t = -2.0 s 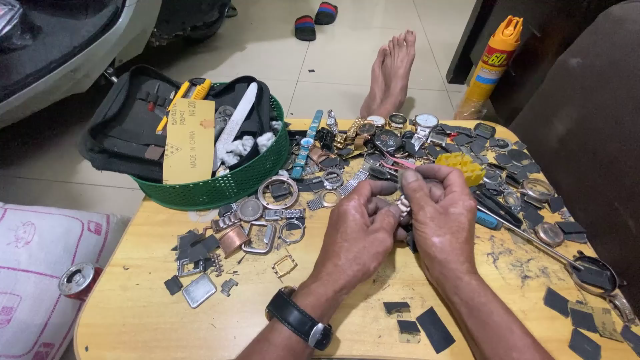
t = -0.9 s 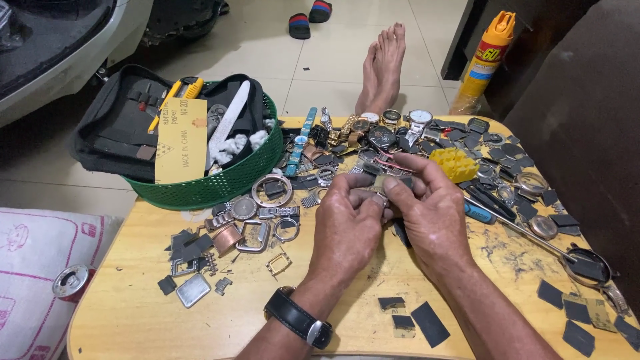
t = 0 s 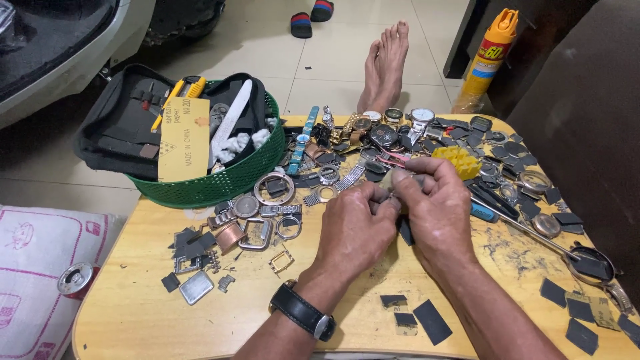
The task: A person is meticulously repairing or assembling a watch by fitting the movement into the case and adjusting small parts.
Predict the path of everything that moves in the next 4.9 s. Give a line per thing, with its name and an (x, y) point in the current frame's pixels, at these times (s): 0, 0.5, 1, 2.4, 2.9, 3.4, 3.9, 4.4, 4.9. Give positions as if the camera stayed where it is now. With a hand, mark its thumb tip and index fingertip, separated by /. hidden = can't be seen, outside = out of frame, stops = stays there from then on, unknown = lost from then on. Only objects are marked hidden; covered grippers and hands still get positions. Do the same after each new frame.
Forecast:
silver metal link watch band: (391, 198) (391, 190) (386, 207) hidden hidden (388, 198) (396, 193) (387, 191) (373, 189)
small folded sandpaper piece: (387, 181) (390, 169) (379, 185) (384, 183) (386, 180) (389, 183) (398, 176) (395, 187) (386, 207)
left hand: (391, 208)/(394, 206) (379, 197)/(388, 196) (362, 186)/(376, 182) (369, 186)/(381, 177) (381, 191)/(391, 176) (380, 205)/(377, 176) (388, 207)/(387, 178) (371, 198)/(385, 184) (367, 175)/(351, 169)
right hand: (400, 173)/(412, 161) (400, 167)/(409, 159) (392, 173)/(408, 160) (399, 167)/(407, 161) (396, 171)/(407, 159) (390, 176)/(404, 161) (406, 167)/(414, 158) (393, 176)/(404, 157) (384, 192)/(387, 185)

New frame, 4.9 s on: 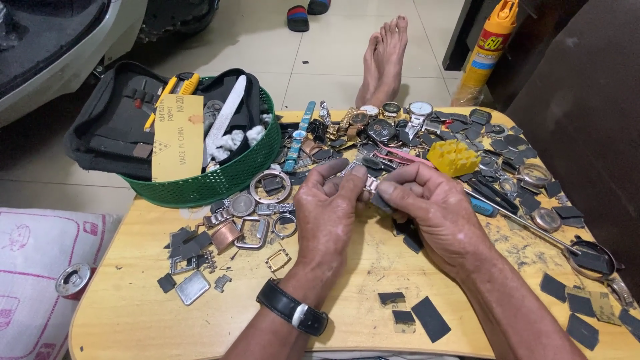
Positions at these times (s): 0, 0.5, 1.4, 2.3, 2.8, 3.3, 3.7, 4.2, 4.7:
silver metal link watch band: (369, 184) (378, 190) (398, 195) (387, 190) (389, 185) (383, 178) (386, 185) (376, 173) (382, 180)
small folded sandpaper piece: (382, 202) (378, 220) (397, 178) (384, 174) (387, 176) (386, 173) (389, 176) (380, 186) (387, 184)
left hand: (362, 171)/(347, 164) (367, 171)/(362, 173) (407, 211)/(392, 179) (373, 180)/(384, 182) (382, 190)/(391, 195) (376, 185)/(388, 176) (381, 194)/(391, 176) (362, 180)/(376, 182) (374, 179)/(376, 181)
right hand: (380, 187)/(383, 180) (366, 204)/(379, 179) (399, 166)/(402, 161) (392, 169)/(394, 160) (396, 167)/(396, 170) (394, 169)/(398, 168) (393, 176)/(397, 156) (387, 177)/(395, 170) (404, 168)/(409, 158)

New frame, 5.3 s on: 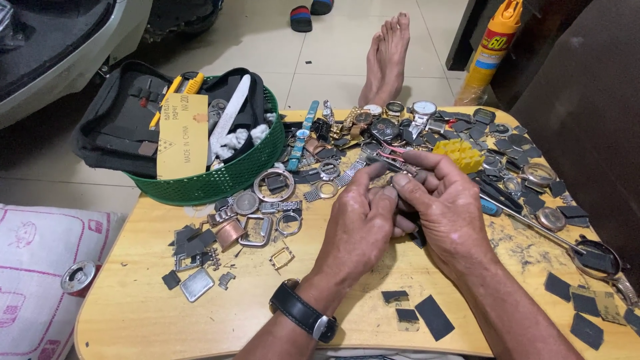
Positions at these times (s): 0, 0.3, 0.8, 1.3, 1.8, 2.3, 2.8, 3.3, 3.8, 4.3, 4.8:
silver metal link watch band: (393, 188) (393, 186) (405, 188) (390, 188) (383, 179) (383, 186) (399, 190) (409, 189) (388, 189) stops
small folded sandpaper piece: (395, 177) hidden hidden hidden (391, 188) (395, 180) (399, 173) (412, 170) (403, 176) (392, 185) (390, 184)
left hand: (385, 191)/(386, 169) (386, 195)/(394, 182) (395, 193)/(398, 193) (374, 185)/(388, 183) (372, 183)/(384, 181) (377, 188)/(395, 180) (387, 200)/(392, 180) (397, 202)/(405, 205) (397, 194)/(397, 194) (382, 171)/(364, 165) (376, 179)/(359, 163)
right hand: (395, 173)/(407, 153) (398, 175)/(413, 154) (415, 161)/(417, 158) (391, 172)/(388, 167) (397, 189)/(392, 172) (390, 172)/(403, 160) (408, 169)/(417, 160) (421, 166)/(427, 155) (410, 171)/(423, 162) (393, 183)/(400, 168) (393, 177)/(400, 161)

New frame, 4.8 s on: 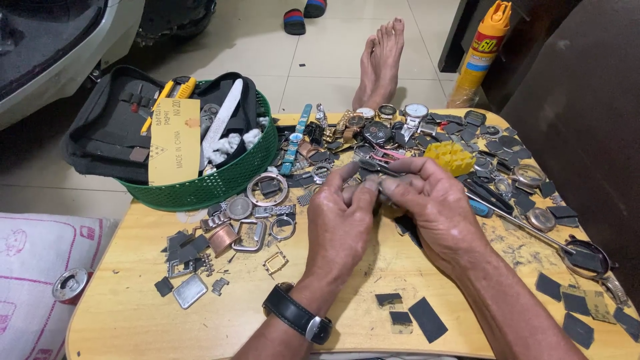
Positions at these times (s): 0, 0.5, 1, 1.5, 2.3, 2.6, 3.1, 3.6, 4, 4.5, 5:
silver metal link watch band: (379, 195) (364, 193) (388, 219) (404, 207) (398, 194) (391, 194) (396, 197) (384, 187) (380, 200) (379, 184) (390, 197)
small folded sandpaper piece: (383, 186) (382, 191) (369, 186) (399, 184) (396, 182) (392, 182) (395, 182) (390, 176) hidden hidden hidden
left hand: (369, 182)/(352, 165) (348, 180)/(338, 158) (377, 206)/(357, 155) (390, 206)/(386, 187) (390, 206)/(395, 211) (384, 203)/(393, 210) (387, 205)/(397, 214) (374, 198)/(391, 200) (372, 195)/(389, 181) (370, 194)/(377, 172) (380, 205)/(379, 169)
right hand: (386, 178)/(393, 163) (384, 176)/(388, 168) (370, 180)/(383, 167) (402, 171)/(411, 156) (396, 172)/(405, 158) (393, 174)/(401, 159) (400, 170)/(407, 161) (396, 167)/(402, 155) (380, 177)/(394, 166) (376, 181)/(384, 163) (397, 168)/(406, 158)

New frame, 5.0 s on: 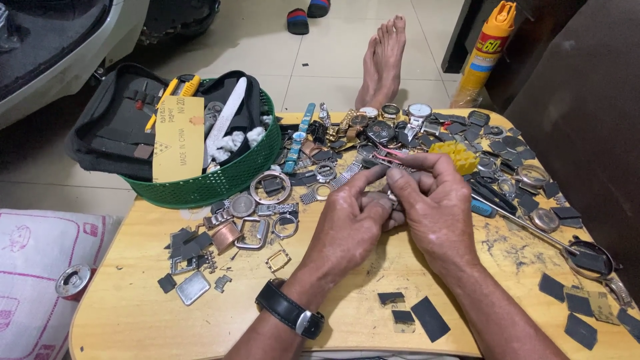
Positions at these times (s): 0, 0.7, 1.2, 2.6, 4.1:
silver metal link watch band: (392, 197) (384, 198) (386, 199) (376, 192) (402, 191)
left hand: (382, 204)/(381, 168) (376, 209)/(375, 166) (376, 212)/(377, 170) (363, 182)/(361, 170) (393, 210)/(397, 201)
right hand: (399, 168)/(408, 157) (385, 180)/(388, 163) (388, 173)/(394, 163) (378, 186)/(386, 166) (411, 163)/(420, 155)

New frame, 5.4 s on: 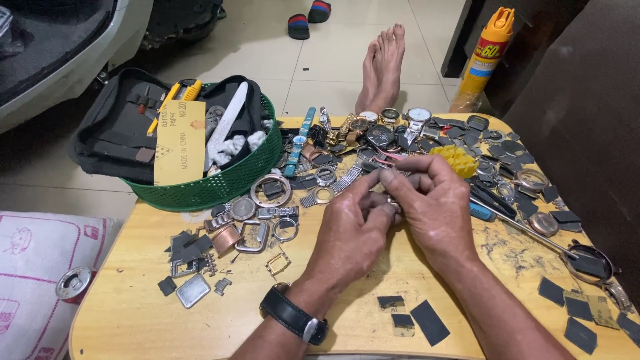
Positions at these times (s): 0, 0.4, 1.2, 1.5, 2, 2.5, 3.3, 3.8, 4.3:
silver metal link watch band: (393, 203) (389, 206) (397, 198) (397, 197) (387, 205) (360, 191) (349, 175) stops
left hand: (387, 209)/(383, 171) (382, 205)/(374, 166) (392, 209)/(395, 190) (391, 210)/(395, 192) (381, 203)/(387, 182) (348, 186)/(348, 160) (333, 179)/(332, 158) (341, 184)/(343, 164) (344, 186)/(347, 166)
right hand: (386, 172)/(398, 160) (378, 169)/(390, 161) (396, 165)/(405, 159) (399, 162)/(407, 158) (389, 175)/(396, 161) (405, 173)/(411, 155) (382, 195)/(384, 184) (374, 183)/(368, 173) (377, 189)/(376, 184)

